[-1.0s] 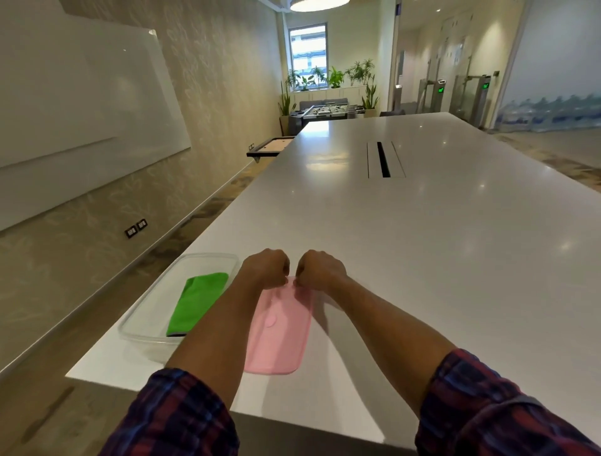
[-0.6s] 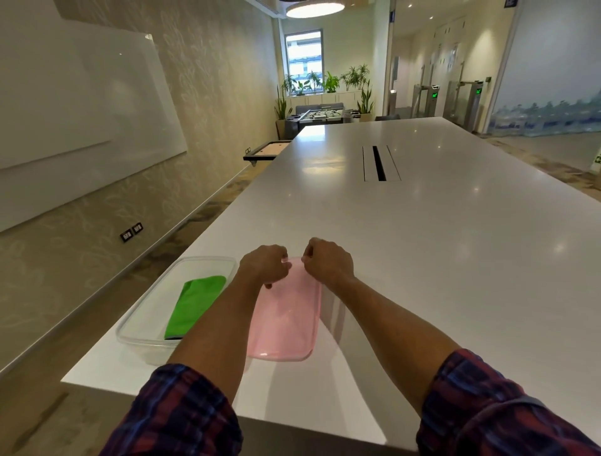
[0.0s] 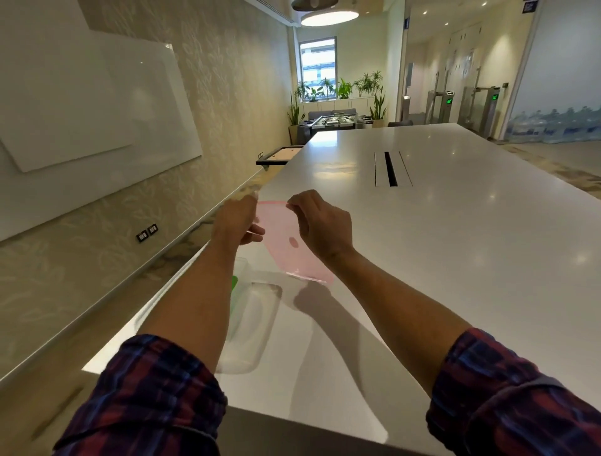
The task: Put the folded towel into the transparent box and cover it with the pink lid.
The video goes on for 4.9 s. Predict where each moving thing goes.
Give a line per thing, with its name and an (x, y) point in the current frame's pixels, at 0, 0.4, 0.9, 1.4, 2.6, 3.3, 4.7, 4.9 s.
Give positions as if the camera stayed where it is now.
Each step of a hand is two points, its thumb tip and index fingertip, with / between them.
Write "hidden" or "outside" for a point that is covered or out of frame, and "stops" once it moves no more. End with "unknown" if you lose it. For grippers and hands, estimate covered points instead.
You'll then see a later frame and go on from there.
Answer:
pink plastic lid: (293, 242) (230, 250) (226, 267) (211, 286) (200, 295) stops
left hand: (253, 197)/(257, 221) (245, 226)/(238, 245) (207, 240)/(185, 255) (190, 254)/(168, 271) (190, 262)/(171, 275) (190, 268)/(181, 279) (191, 257)/(188, 273) (190, 257)/(187, 274)
right hand: (295, 205)/(297, 203) (252, 249)/(247, 248) (216, 301)/(208, 287) (204, 324)/(183, 306) (189, 349)/(170, 318) (192, 348)/(169, 318) (212, 287)/(233, 263) (210, 299)/(230, 259)

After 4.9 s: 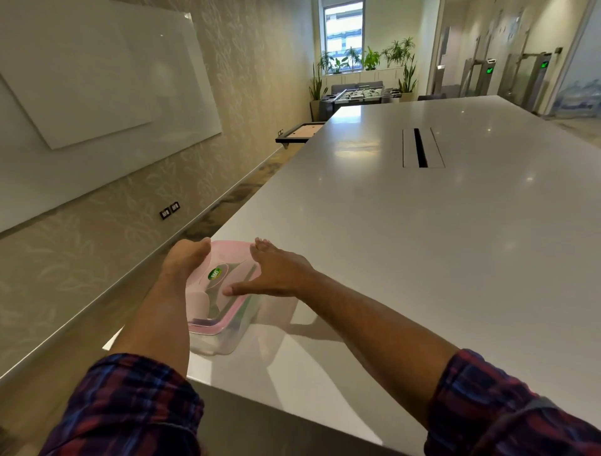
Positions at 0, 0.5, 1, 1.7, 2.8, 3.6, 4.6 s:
pink plastic lid: (214, 283) (215, 284) (247, 255) (316, 218) (328, 202) stops
transparent plastic box: (218, 303) (219, 305) (250, 277) (318, 237) (329, 215) stops
folded green towel: (225, 307) (232, 317) (259, 287) (324, 241) (332, 214) stops
left hand: (207, 241)/(204, 258) (204, 243)/(193, 255) (232, 228)/(223, 241) (294, 216)/(287, 206) (304, 206)/(301, 224) (301, 212)/(306, 223) (300, 204)/(297, 225)
right hand: (224, 287)/(246, 245) (231, 285)/(257, 275) (266, 257)/(280, 264) (339, 217)/(346, 228) (349, 207)/(355, 210) (342, 212)/(354, 209) (349, 210)/(356, 207)

